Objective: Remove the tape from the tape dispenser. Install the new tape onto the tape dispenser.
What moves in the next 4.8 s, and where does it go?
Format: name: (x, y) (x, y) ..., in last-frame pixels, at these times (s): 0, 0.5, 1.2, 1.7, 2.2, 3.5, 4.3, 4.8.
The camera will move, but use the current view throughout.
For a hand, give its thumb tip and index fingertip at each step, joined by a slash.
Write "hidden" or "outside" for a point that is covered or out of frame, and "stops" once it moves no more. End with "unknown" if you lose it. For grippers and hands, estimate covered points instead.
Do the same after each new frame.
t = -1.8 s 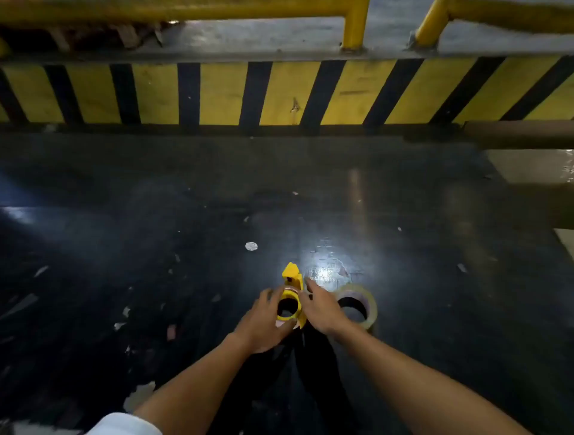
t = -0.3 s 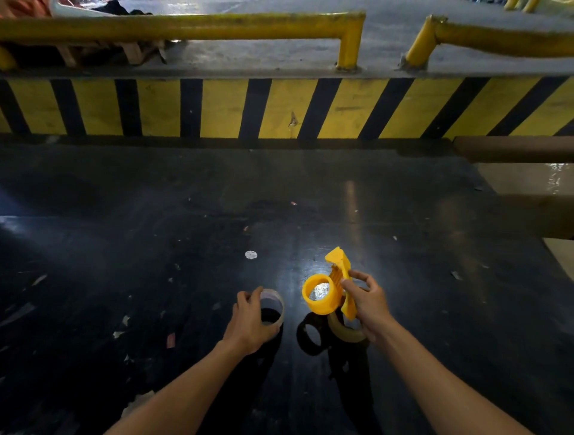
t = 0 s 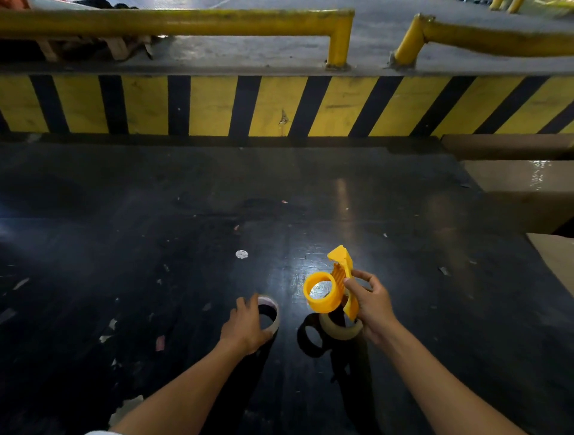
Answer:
yellow tape dispenser: (335, 284) (399, 284) (414, 311) (394, 304) (388, 303) (398, 288) (400, 275) (379, 272)
full clear tape roll: (341, 323) (341, 323) (348, 312) (371, 308) (375, 314) (391, 302) (386, 283) (382, 292)
left hand: (273, 332)/(255, 293) (348, 318)/(340, 276) (359, 331)/(362, 291) (388, 327)/(375, 280) (390, 334)/(378, 284) (372, 279)/(369, 277) (374, 278)/(387, 261) (396, 305)/(366, 249)
right hand: (341, 278)/(347, 271) (409, 281)/(414, 276) (424, 306)/(430, 301) (395, 307)/(399, 296) (392, 303)/(394, 295) (409, 292)/(404, 280) (392, 281)/(402, 258) (384, 290)/(390, 260)

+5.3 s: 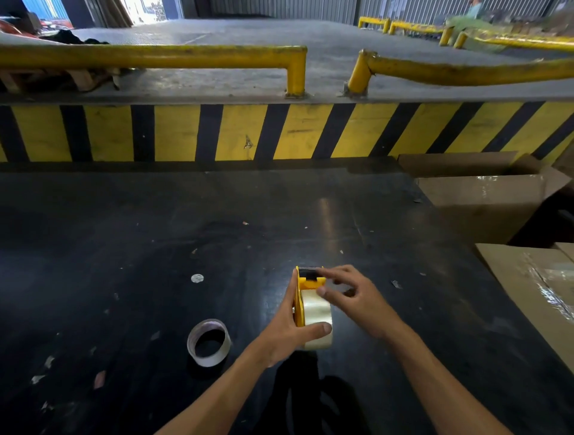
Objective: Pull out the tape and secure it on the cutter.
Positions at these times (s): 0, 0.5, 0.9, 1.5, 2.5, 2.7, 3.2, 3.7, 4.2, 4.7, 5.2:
yellow tape dispenser: (308, 296) (305, 298) (308, 294) (314, 299) (316, 311) (317, 312) (307, 288) (313, 281) (312, 265) (294, 269) (302, 289)
full clear tape roll: (316, 319) (313, 321) (319, 318) (321, 324) (319, 339) (320, 341) (304, 313) (296, 293) (291, 277) hidden hidden
left hand: (327, 328)/(301, 269) (327, 331)/(296, 269) (325, 317)/(303, 263) (326, 324)/(311, 270) (325, 344)/(314, 278) (328, 347)/(314, 280) (308, 310)/(298, 266) (270, 267)/(288, 266) (294, 267)/(291, 241) (293, 287)/(278, 247) (296, 306)/(288, 263)
right hand: (319, 287)/(315, 268) (311, 280)/(312, 282) (316, 262)/(317, 267) (327, 256)/(332, 266) (326, 263)/(328, 271) (328, 262)/(326, 273) (324, 297)/(306, 295) (319, 298)/(315, 280) (317, 285)/(328, 254) (332, 256)/(325, 246) (311, 245)/(309, 250)

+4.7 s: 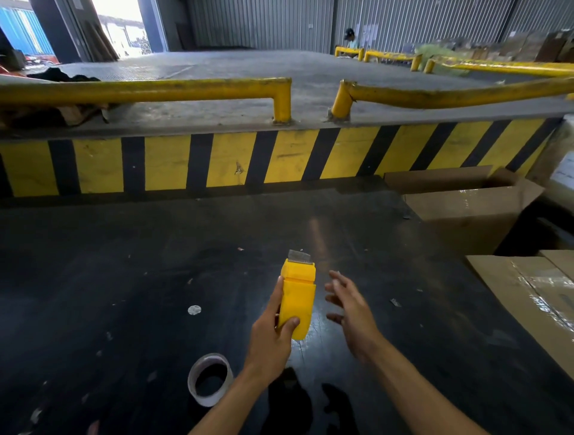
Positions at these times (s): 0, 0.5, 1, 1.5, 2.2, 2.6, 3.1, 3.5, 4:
yellow tape dispenser: (297, 296) (306, 315) (313, 319) (314, 326) (311, 322) (311, 318) (318, 334) (306, 350) (299, 355)
full clear tape roll: hidden hidden hidden hidden hidden (290, 332) (307, 346) (299, 367) (295, 370)
left hand: (297, 314)/(279, 275) (301, 334)/(290, 291) (310, 326)/(299, 291) (313, 328)/(297, 294) (310, 323)/(297, 292) (312, 336)/(313, 310) (309, 355)/(304, 314) (304, 374)/(285, 332) (298, 379)/(281, 342)
right hand: (333, 280)/(325, 271) (311, 270)/(310, 276) (316, 261)/(316, 266) (318, 273)/(318, 279) (317, 301)/(314, 289) (310, 315)/(318, 293) (318, 335)/(323, 311) (312, 350)/(312, 324) (306, 349)/(306, 324)

